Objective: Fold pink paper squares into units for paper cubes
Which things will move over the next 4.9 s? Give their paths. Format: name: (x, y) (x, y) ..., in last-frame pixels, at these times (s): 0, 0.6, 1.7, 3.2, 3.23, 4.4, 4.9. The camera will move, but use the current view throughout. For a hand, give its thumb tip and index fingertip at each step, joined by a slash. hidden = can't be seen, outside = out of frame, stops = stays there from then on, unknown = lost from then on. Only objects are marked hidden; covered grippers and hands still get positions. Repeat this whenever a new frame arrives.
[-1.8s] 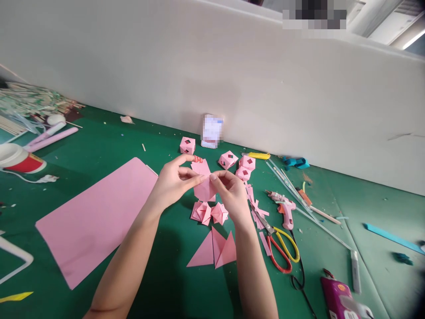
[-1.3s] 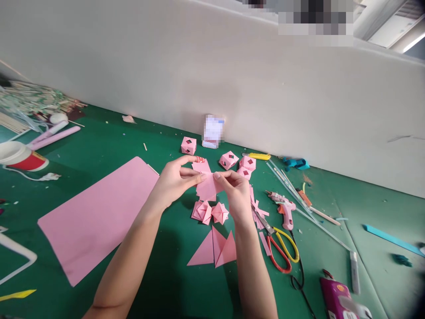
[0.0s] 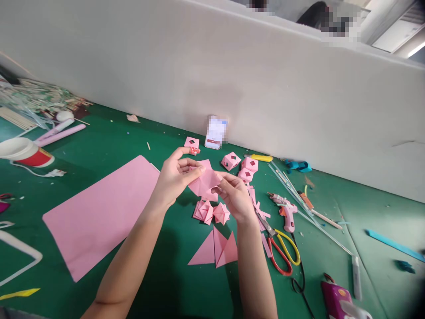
left hand: (207, 168)/(196, 152) (210, 173)/(202, 155) (212, 171)/(203, 154) (211, 176)/(203, 157) stops
right hand: (217, 175)/(211, 174) (214, 175)/(212, 179) (217, 175)/(214, 179) (229, 168)/(217, 179) (228, 168)/(216, 179) (215, 177)/(215, 184) (213, 178)/(214, 186)

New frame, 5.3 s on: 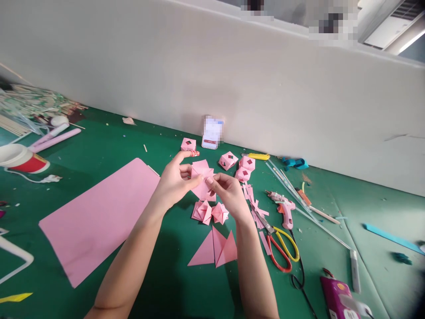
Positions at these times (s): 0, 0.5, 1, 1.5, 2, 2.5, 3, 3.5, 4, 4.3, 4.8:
pink folded paper unit: (203, 181) (200, 188) (200, 185) (202, 178) (202, 181) (203, 182) (204, 181) (205, 178) (203, 172) (205, 174) (209, 177)
left hand: (205, 175)/(198, 155) (207, 174)/(200, 156) (204, 170)/(199, 149) (206, 170)/(197, 151) (207, 170)/(194, 152) (207, 171)/(195, 152) (206, 170)/(193, 150) (206, 173)/(195, 150) (206, 171)/(197, 152) (211, 176)/(202, 155) (214, 178)/(207, 159)
right hand: (206, 178)/(208, 185) (202, 188)/(205, 176) (203, 182)/(206, 169) (211, 179)/(209, 167) (209, 178)/(211, 170) (211, 177)/(216, 170) (213, 176)/(218, 172) (212, 177)/(212, 179) (223, 175)/(216, 174) (216, 181)/(213, 178) (211, 179)/(217, 182)

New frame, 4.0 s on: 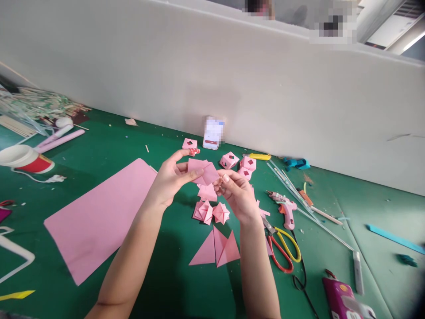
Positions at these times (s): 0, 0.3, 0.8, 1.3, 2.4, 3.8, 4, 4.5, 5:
pink folded paper unit: (204, 172) (206, 174) (210, 177) (206, 174) (210, 175) (211, 179) (212, 180) (211, 176) (209, 173)
left hand: (207, 171)/(198, 153) (212, 176)/(203, 155) (215, 178)/(208, 159) (212, 175)/(202, 156) (212, 175)/(203, 156) (212, 177)/(206, 162) (213, 178)/(208, 163) (214, 177)/(205, 156) (211, 174)/(202, 154)
right hand: (223, 175)/(217, 174) (217, 181)/(214, 178) (212, 179)/(217, 182) (212, 179)/(210, 176) (218, 174)/(217, 175) (222, 176)/(220, 177) (224, 176)/(222, 177) (220, 177)/(218, 178) (218, 178)/(218, 179)

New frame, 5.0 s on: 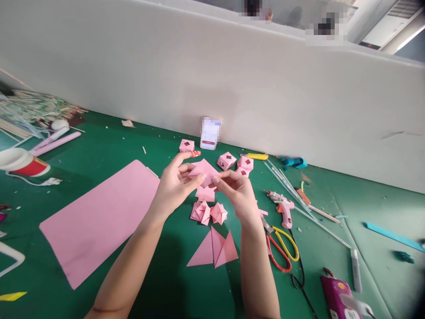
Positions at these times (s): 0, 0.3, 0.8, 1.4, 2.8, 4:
pink folded paper unit: (205, 173) (203, 173) (203, 173) (205, 172) (200, 172) (194, 171)
left hand: (206, 174)/(198, 154) (205, 174)/(198, 155) (204, 174)/(199, 154) (206, 170)/(197, 154) (201, 170)/(180, 143) (203, 168)/(187, 147)
right hand: (214, 178)/(213, 179) (216, 175)/(212, 179) (209, 178)/(210, 185) (209, 177)/(210, 185) (206, 178)/(204, 186) (204, 180)/(203, 185)

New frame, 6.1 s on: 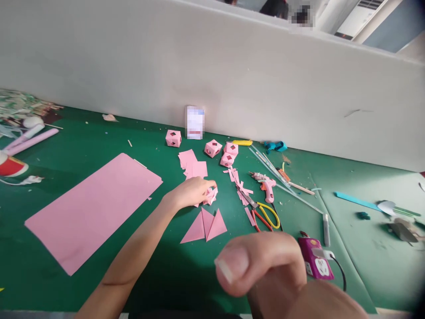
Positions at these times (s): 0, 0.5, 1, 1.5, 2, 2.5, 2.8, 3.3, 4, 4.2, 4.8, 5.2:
pink folded paper triangle: (216, 227) (216, 227) (216, 227) (204, 229) (198, 235) (198, 232) (198, 236) (198, 238) (195, 236) (198, 236) stops
left hand: (206, 198)/(216, 192) (204, 194)/(212, 188) (209, 211)/(213, 209) (208, 247)/(206, 228) (196, 232)/(198, 219) (197, 228)/(196, 212) (200, 230)/(197, 212) (201, 230)/(199, 212) (198, 228)/(197, 210) (200, 233)/(198, 211) (196, 233)/(194, 217) (196, 231)/(193, 217)

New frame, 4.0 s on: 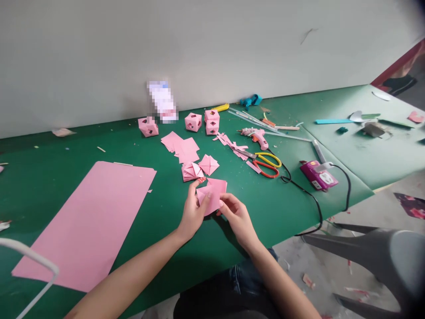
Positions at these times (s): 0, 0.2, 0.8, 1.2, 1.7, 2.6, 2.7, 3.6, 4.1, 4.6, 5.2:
right hand: (218, 202)/(215, 199) (214, 204)/(214, 202) (216, 193)/(212, 192) (212, 197)/(211, 196) (213, 196)/(213, 197) (212, 196)/(212, 198) (212, 196)/(212, 199) (218, 201)/(222, 207) (213, 204)/(215, 215) (213, 209)/(213, 219) (211, 213)/(214, 219)

